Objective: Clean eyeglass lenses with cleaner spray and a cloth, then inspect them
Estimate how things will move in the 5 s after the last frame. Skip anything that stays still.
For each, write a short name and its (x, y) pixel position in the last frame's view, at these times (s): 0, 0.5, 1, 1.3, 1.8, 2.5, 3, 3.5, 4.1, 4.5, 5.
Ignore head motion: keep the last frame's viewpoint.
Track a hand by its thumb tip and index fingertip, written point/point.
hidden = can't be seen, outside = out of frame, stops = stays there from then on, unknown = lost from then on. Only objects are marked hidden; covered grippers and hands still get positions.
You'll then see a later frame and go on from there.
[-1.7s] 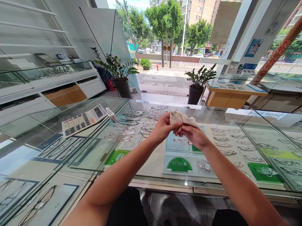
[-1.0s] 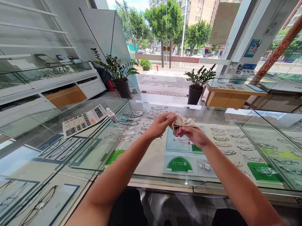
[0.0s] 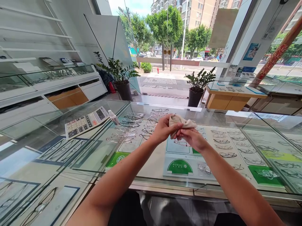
thin metal-framed eyeglasses: (179, 126) (181, 125) (182, 118) (189, 123) (186, 124) stops
beige cleaning cloth: (182, 123) (182, 122) (178, 118) (183, 128) (184, 131) (185, 131) (184, 131) (183, 132) (183, 131) (183, 130) (183, 134)
left hand: (183, 123)/(179, 124) (174, 114)/(176, 123) (171, 112)/(174, 119) (182, 121)/(181, 130) (186, 126)/(185, 133) (189, 134)/(187, 133) (187, 130)/(185, 133) (185, 125)/(182, 133) (188, 134)/(184, 134) (189, 133)/(185, 132) (185, 125)/(186, 126)
right hand: (181, 129)/(178, 135) (184, 126)/(181, 131) (193, 118)/(190, 121) (193, 118)/(189, 120) (190, 120)/(186, 123) (190, 120)/(186, 122) (189, 120)/(186, 124) (187, 122)/(182, 123) (189, 121)/(186, 123) (188, 121)/(185, 122) (186, 123)/(182, 121)

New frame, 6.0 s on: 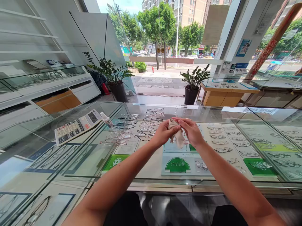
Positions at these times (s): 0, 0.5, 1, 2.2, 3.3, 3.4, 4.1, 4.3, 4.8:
thin metal-framed eyeglasses: (179, 121) (179, 121) (179, 121) (181, 117) (206, 107) (205, 104) (190, 108) (184, 104) (196, 102)
beige cleaning cloth: (177, 132) (179, 132) (175, 131) (173, 119) (176, 133) (175, 139) (183, 169) stops
left hand: (181, 126)/(179, 126) (176, 120)/(178, 127) (180, 124)/(180, 121) (169, 115)/(173, 117) (175, 123)/(180, 126) (179, 128)/(183, 134) (188, 140)/(189, 138) (181, 119)/(175, 96) (191, 110)/(185, 82)
right hand: (179, 120)/(175, 120) (179, 121)/(176, 120) (179, 121)/(179, 122) (189, 113)/(188, 115) (204, 110)/(203, 112) (203, 111)/(203, 112) (195, 112)/(193, 114) (192, 107)/(191, 111) (199, 102)/(199, 106)

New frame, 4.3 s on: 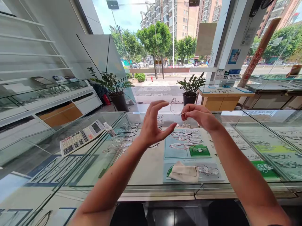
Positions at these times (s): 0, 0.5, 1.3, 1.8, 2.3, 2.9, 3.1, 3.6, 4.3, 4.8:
thin metal-framed eyeglasses: (179, 111) (189, 109) (171, 90) (170, 91) (173, 91) stops
left hand: (177, 125)/(171, 105) (185, 117)/(177, 94) (164, 98)/(150, 87) (166, 98)/(152, 89) (167, 99)/(157, 89) (167, 98)/(155, 90) stops
right hand: (186, 114)/(185, 117) (191, 109)/(192, 113) (180, 100)/(188, 86) (180, 99)/(188, 88) (183, 97)/(190, 88) (183, 98)/(191, 90) (184, 98)/(191, 89) (185, 98)/(191, 89) (185, 98)/(191, 89) (184, 99)/(188, 91)

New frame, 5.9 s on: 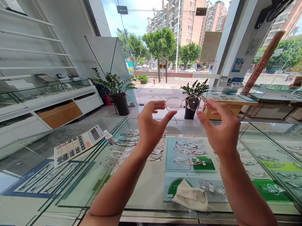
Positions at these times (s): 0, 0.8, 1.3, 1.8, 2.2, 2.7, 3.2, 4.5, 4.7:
thin metal-framed eyeglasses: (185, 104) (184, 105) (182, 103) (183, 104) (182, 103) (181, 102) (181, 102) (176, 102) (175, 102)
left hand: (177, 112)/(166, 104) (178, 113)/(165, 105) (173, 110)/(163, 102) (176, 112)/(164, 103) (176, 111)/(164, 102) (174, 110)/(162, 101) (173, 110)/(162, 100) (170, 107)/(157, 99) (171, 108)/(156, 99)
right hand: (199, 112)/(204, 100) (196, 113)/(200, 101) (200, 112)/(200, 100) (195, 113)/(199, 100) (196, 113)/(200, 99) (198, 113)/(200, 99) (195, 114)/(199, 97) (188, 120)/(193, 96) (190, 118)/(195, 97)

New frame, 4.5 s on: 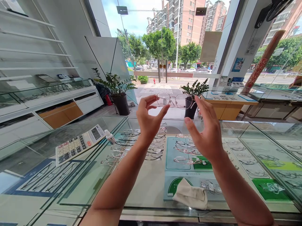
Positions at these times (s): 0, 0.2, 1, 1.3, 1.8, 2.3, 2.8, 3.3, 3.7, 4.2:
thin metal-framed eyeglasses: (176, 102) (175, 102) (178, 103) (178, 103) (180, 105) (180, 105) (181, 107) (187, 123) (178, 135) (180, 132)
left hand: (169, 106)/(157, 98) (170, 107)/(156, 99) (172, 110)/(155, 100) (172, 110)/(155, 100) (175, 112)/(157, 101) (173, 110)/(159, 98) (176, 111)/(164, 99) (180, 122)/(179, 114) (182, 131)/(187, 130) (175, 129)/(161, 134)
right hand: (187, 119)/(192, 95) (189, 117)/(194, 96) (201, 110)/(201, 102) (202, 109)/(202, 103) (202, 108)/(201, 104) (203, 108)/(201, 103) (202, 109)/(199, 104) (195, 119)/(190, 114) (185, 133)/(180, 131) (188, 131)/(188, 134)

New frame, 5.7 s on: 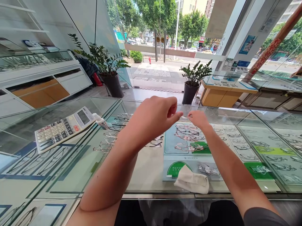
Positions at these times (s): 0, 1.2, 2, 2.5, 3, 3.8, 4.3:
thin metal-framed eyeglasses: (184, 117) (191, 99) (196, 99) (200, 103) (203, 101) (206, 99) (206, 100)
left hand: (182, 115)/(173, 119) (193, 97)/(187, 106) (189, 98)/(187, 103) (171, 93)/(173, 95) (165, 84)/(165, 83) (196, 111)/(195, 110) (193, 114)/(191, 114)
right hand: (189, 116)/(188, 118) (201, 98)/(198, 98) (201, 101)/(198, 103) (204, 105)/(203, 109) (207, 103)/(206, 107) (215, 97)/(213, 103) (216, 96)/(214, 100)

